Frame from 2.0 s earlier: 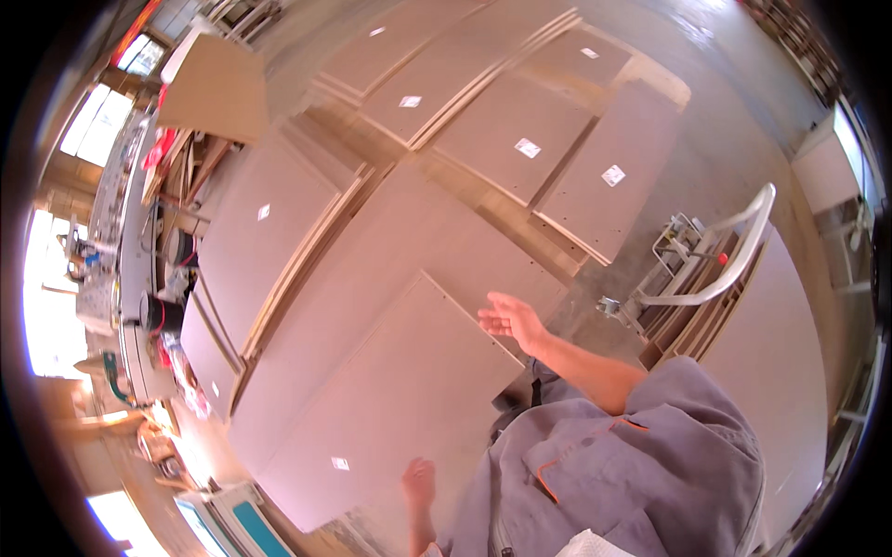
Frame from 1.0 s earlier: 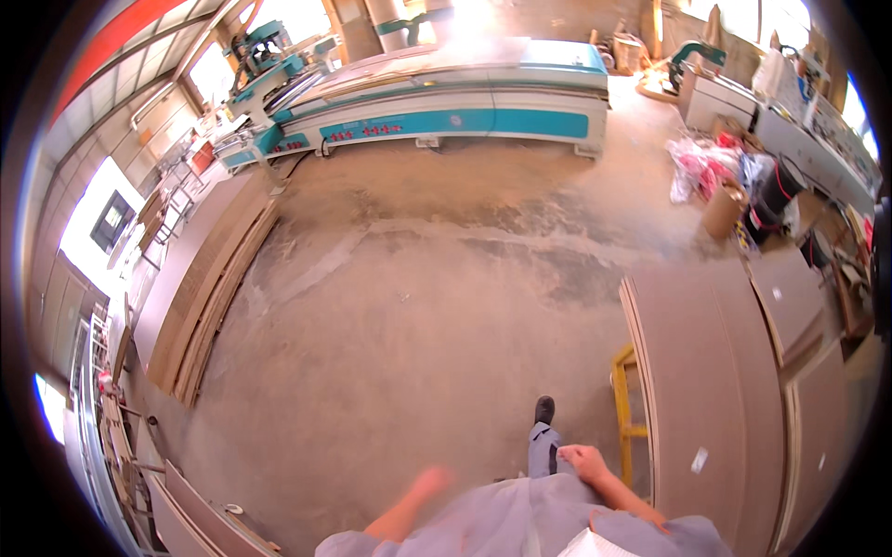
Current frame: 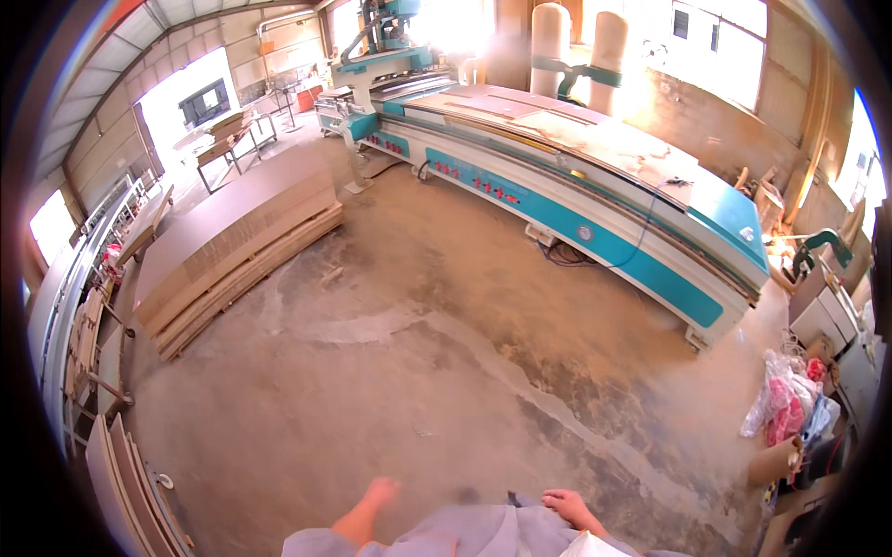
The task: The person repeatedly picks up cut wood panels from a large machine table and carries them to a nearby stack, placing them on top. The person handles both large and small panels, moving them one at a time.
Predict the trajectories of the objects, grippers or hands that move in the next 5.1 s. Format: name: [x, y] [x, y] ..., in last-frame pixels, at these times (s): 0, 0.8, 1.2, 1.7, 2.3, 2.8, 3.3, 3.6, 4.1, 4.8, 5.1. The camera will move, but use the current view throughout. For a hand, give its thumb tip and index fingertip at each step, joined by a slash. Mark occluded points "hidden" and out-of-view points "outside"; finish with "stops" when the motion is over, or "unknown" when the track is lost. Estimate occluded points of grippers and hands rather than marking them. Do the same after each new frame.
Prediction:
large grey-brown labelled panel with drilled holes: [488, 106] [488, 106] [488, 106] [488, 106] [488, 106] [488, 106] [488, 105] [484, 106] [473, 111] [457, 114] [448, 110]
left hand: [401, 489]/[394, 491] [403, 369]/[402, 374] [417, 238]/[414, 244] [410, 212]/[410, 216] [429, 132]/[430, 134] [445, 110]/[445, 111] [453, 110]/[450, 111] [447, 112]/[444, 115] [427, 117]/[427, 118] [437, 124]/[443, 129] [442, 133]/[447, 137]
right hand: [550, 497]/[547, 495] [500, 242]/[499, 244] [519, 230]/[518, 233] [492, 163]/[492, 165] [506, 132]/[509, 133] [514, 129]/[521, 131] [525, 134]/[529, 136] [522, 137]/[522, 138] [514, 143]/[511, 148] [471, 138]/[466, 148] [450, 133]/[445, 138]

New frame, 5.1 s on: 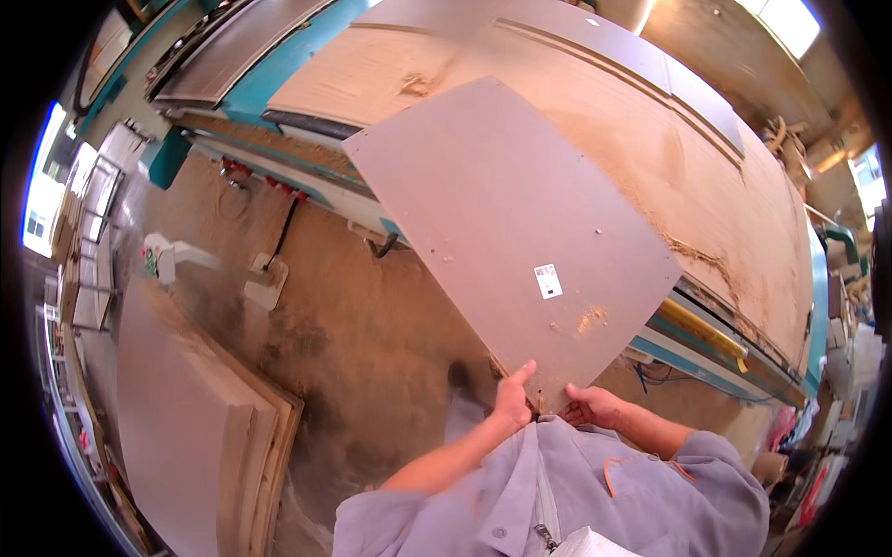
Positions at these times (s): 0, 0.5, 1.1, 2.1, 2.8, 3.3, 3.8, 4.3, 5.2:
large grey-brown labelled panel with drilled holes: [513, 230] [505, 249] [500, 244] [507, 245] [490, 342] [549, 516] [635, 555] [669, 542] [730, 548]
left hand: [531, 361]/[540, 358] [476, 371]/[490, 366] [448, 352]/[461, 356] [466, 388]/[475, 385] [474, 443]/[492, 444] [580, 546]/[571, 543] [690, 520]/[685, 518] [701, 507]/[696, 507] [750, 519]/[746, 518]
right hand: [572, 387]/[560, 406] [633, 228]/[631, 224] [627, 230]/[619, 239] [626, 236]/[614, 249] [575, 284]/[564, 272] [481, 449]/[486, 429] outside/[558, 555] outside outside

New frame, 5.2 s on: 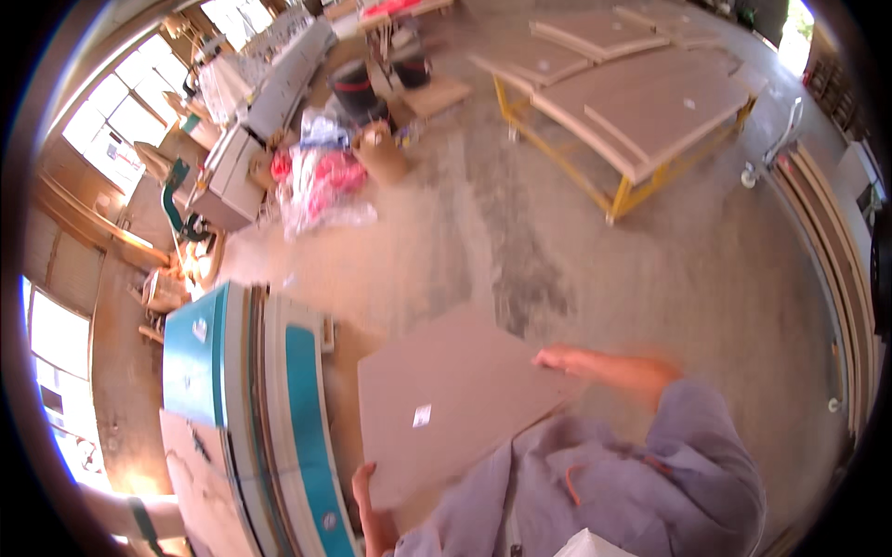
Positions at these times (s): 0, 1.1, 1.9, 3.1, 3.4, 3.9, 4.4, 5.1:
large grey-brown labelled panel with drilled holes: [453, 397] [515, 29] [592, 26] stops
left hand: [368, 463]/[378, 458] [440, 60]/[444, 67] [548, 27]/[543, 23] [583, 137]/[588, 142] [617, 226]/[597, 257] [640, 370]/[633, 373] [636, 450]/[635, 445] outside
right hand: [533, 361]/[536, 364] [569, 64]/[571, 68] [611, 48]/[625, 58] [511, 224]/[510, 226] [575, 206]/[594, 227] [493, 389]/[485, 399] [461, 532]/[457, 531] [447, 484]/[449, 480]

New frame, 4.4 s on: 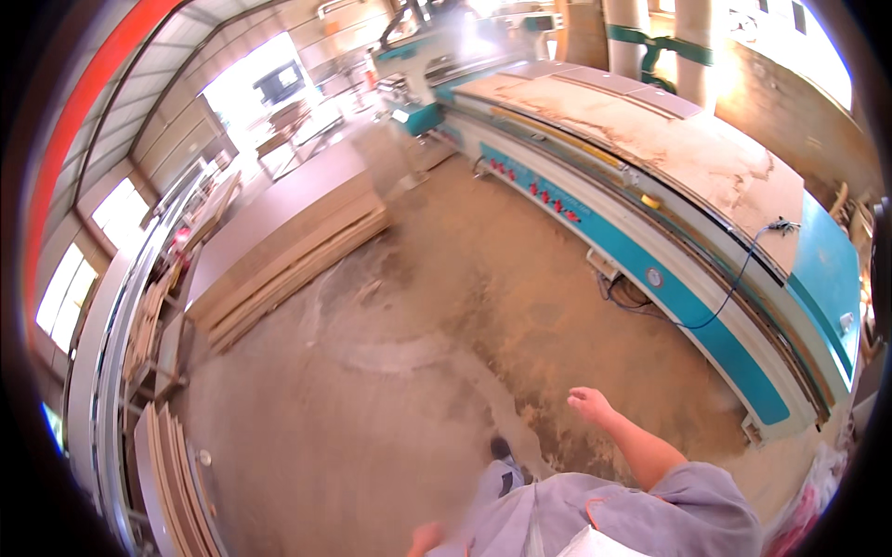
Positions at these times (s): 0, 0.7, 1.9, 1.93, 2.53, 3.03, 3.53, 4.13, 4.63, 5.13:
small square grey-brown labelled panel: [665, 99] [665, 99] [665, 99] [665, 99] [655, 100] [658, 99] [656, 107] [675, 131] [736, 266] [711, 447]
left hand: [435, 520]/[436, 522] [443, 278]/[443, 286] [615, 134]/[611, 130] [615, 135]/[611, 130] [612, 134]/[608, 130] [612, 133]/[610, 130] [613, 135]/[610, 130] [638, 131]/[648, 138] [744, 215]/[751, 232] [724, 414]/[718, 424]
right hand: [572, 404]/[574, 396] [599, 414]/[599, 417] [676, 145]/[684, 147] [677, 143]/[685, 145] [678, 123]/[687, 125] [680, 127]/[682, 129] [674, 132]/[674, 137] [666, 167]/[681, 175] [668, 314]/[677, 328] [664, 445]/[663, 448]

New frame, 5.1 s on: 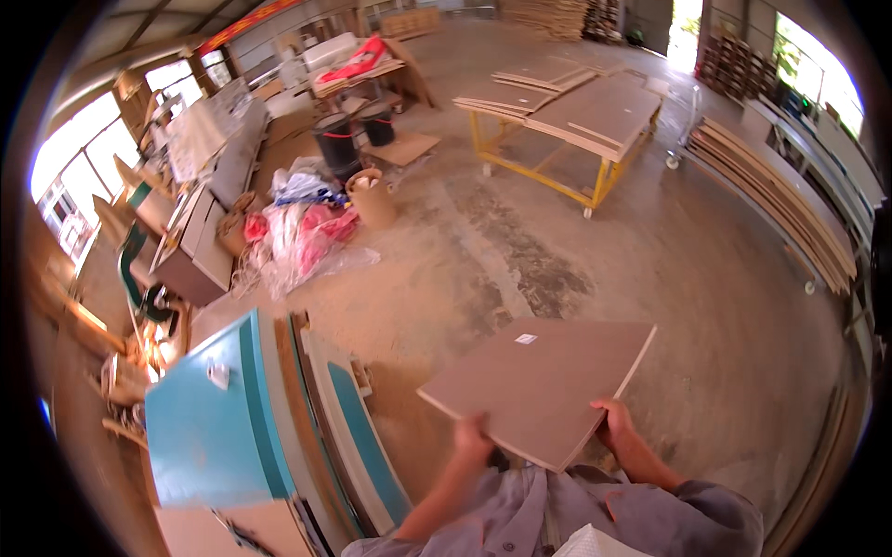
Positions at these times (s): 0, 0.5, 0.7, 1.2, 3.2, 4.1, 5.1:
small square grey-brown labelled panel: [544, 383] [588, 247] [567, 196] [508, 101] [524, 97] hidden hidden
left hand: [483, 414]/[487, 407] [437, 324]/[439, 334] [408, 342]/[411, 349] [429, 219]/[431, 225] [537, 192]/[535, 194] [684, 393]/[683, 395] outside
right hand: [599, 401]/[593, 399] [597, 272]/[599, 274] [585, 220]/[587, 221] [543, 116]/[544, 116] [503, 276]/[504, 281] [492, 377]/[494, 376] outside

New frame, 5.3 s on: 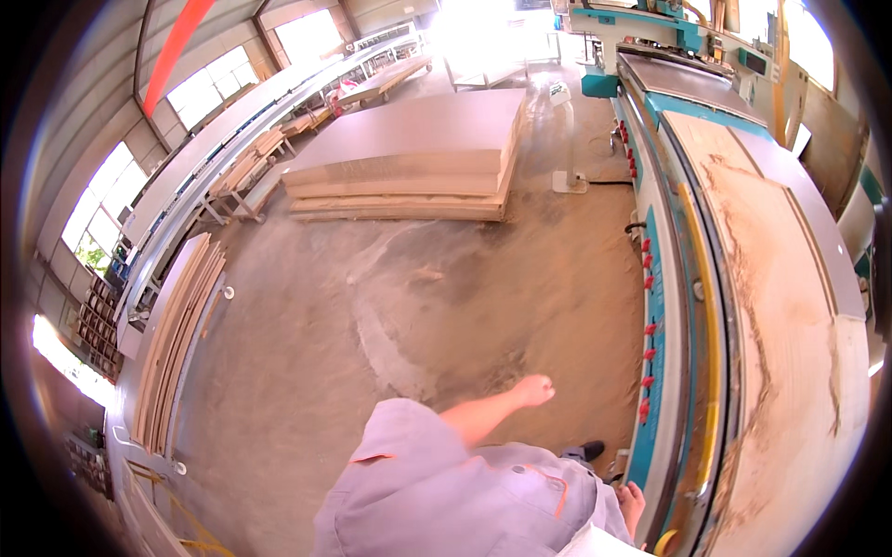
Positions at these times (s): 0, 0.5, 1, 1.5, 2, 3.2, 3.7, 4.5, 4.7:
rectangular grey-brown labelled panel: [818, 223] [818, 223] [818, 223] [818, 223] [827, 244] [809, 270] [777, 335] hidden hidden
left hand: [547, 395]/[541, 394] [612, 353]/[603, 353] [685, 270]/[669, 273] [676, 269]/[658, 268] [683, 273]/[666, 274] [753, 268]/[746, 256] [724, 277]/[718, 287] [790, 434]/[782, 462] [767, 541]/outside
right hand: [623, 489]/[625, 482] [754, 386]/[758, 382] [799, 400]/[802, 404] [825, 329]/[834, 336] [820, 320]/[826, 316] [815, 366]/[816, 367] [764, 427]/[756, 431] outside outside

